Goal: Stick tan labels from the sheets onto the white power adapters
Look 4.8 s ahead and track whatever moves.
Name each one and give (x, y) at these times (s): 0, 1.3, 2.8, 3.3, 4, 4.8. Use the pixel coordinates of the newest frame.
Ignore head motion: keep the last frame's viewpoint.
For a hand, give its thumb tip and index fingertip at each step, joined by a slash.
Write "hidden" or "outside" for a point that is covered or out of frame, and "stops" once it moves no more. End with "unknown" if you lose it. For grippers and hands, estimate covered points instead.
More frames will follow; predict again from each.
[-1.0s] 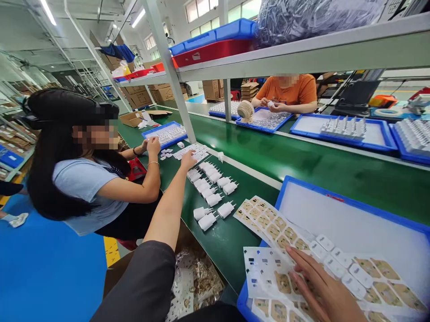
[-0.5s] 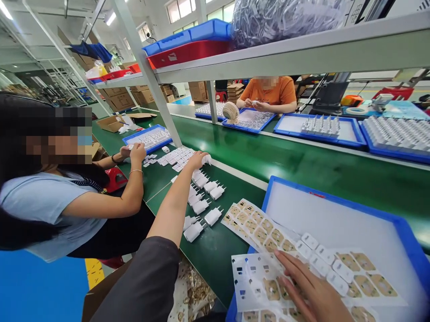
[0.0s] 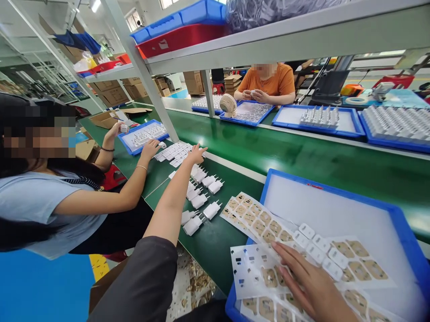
white power adapter: (202, 148) (297, 228) (296, 230) (298, 240) (297, 231) (289, 223)
left hand: (204, 160)/(207, 149) (306, 225)/(301, 225) (296, 222)/(292, 222) (314, 251)/(301, 232) (302, 228)/(296, 223) (289, 213)/(289, 216)
right hand: (285, 269)/(273, 244) (300, 248)/(301, 238) (309, 248)/(313, 238) (308, 253)/(304, 239) (309, 253)/(309, 241) (308, 250)/(315, 235)

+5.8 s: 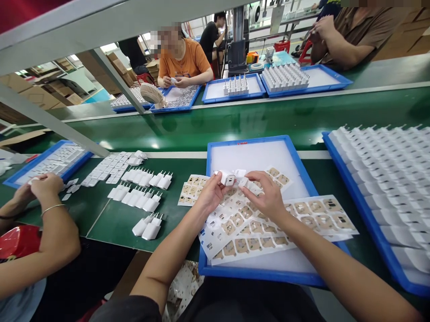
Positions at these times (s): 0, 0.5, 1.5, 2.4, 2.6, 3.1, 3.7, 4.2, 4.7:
white power adapter: (227, 179) (223, 176) (228, 185) (225, 180) (222, 178) (232, 185) (233, 187) stops
small white adapter faceplate: (243, 181) (254, 172) (243, 182) (238, 187) (232, 197) (242, 187) stops
left hand: (222, 171)/(226, 173) (221, 172)/(220, 170) (222, 174)/(231, 177) (222, 174)/(221, 173) (218, 175)/(214, 171) (239, 193)/(236, 179) (238, 195)/(236, 179) stops
right hand: (243, 187)/(246, 177) (254, 177)/(254, 167) (250, 181)/(244, 171) (241, 195)/(235, 180) (234, 205)/(227, 191) (244, 196)/(239, 182) (243, 196)/(240, 185) stops

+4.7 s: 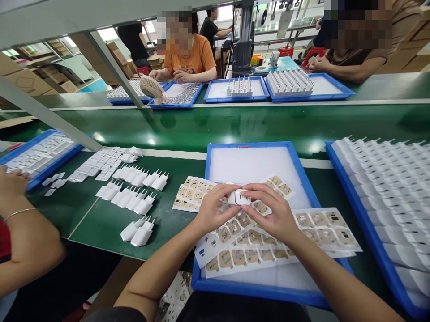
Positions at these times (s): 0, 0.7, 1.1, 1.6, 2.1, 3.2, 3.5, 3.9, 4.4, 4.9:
white power adapter: (238, 197) (237, 197) (237, 197) (238, 196) (238, 199) (239, 201) (241, 203) (242, 205) (242, 204) (244, 209)
left hand: (241, 206)/(242, 188) (241, 206)/(241, 188) (241, 207)/(241, 188) (240, 207)/(239, 187) (233, 193)/(240, 185) (233, 194)/(244, 189) (235, 197)/(245, 194) (235, 198)/(245, 201) (239, 200)/(250, 198) (241, 201)/(252, 199)
right hand: (245, 205)/(241, 196) (248, 206)/(240, 195) (248, 206)/(240, 195) (247, 207)/(238, 195) (245, 207)/(244, 186) (237, 209)/(237, 186) (236, 209)/(231, 191) (240, 208)/(231, 194) (242, 203)/(234, 192) (244, 200)/(235, 192)

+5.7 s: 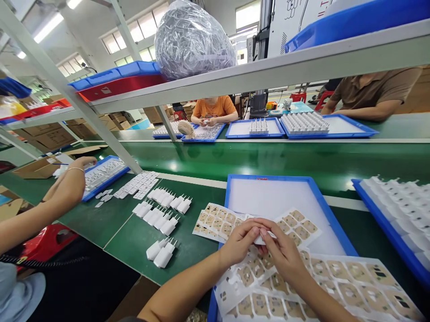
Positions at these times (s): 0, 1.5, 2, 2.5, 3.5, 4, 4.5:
white power adapter: (261, 236) (209, 205) (222, 191) stops
small white adapter faceplate: hidden hidden hidden (255, 222) (259, 222) (259, 231) (265, 224)
left hand: (259, 228)/(269, 232) (213, 209)/(216, 195) (222, 195)/(228, 183) (250, 220)/(250, 217) (261, 230)/(258, 228) (259, 236)/(256, 233) (256, 234)/(253, 227)
right hand: (262, 231)/(253, 220) (263, 233)/(256, 233) (258, 231)/(257, 218) (266, 227)/(254, 218) (263, 234)/(258, 218) (266, 240)/(256, 225) (273, 226)/(269, 228)

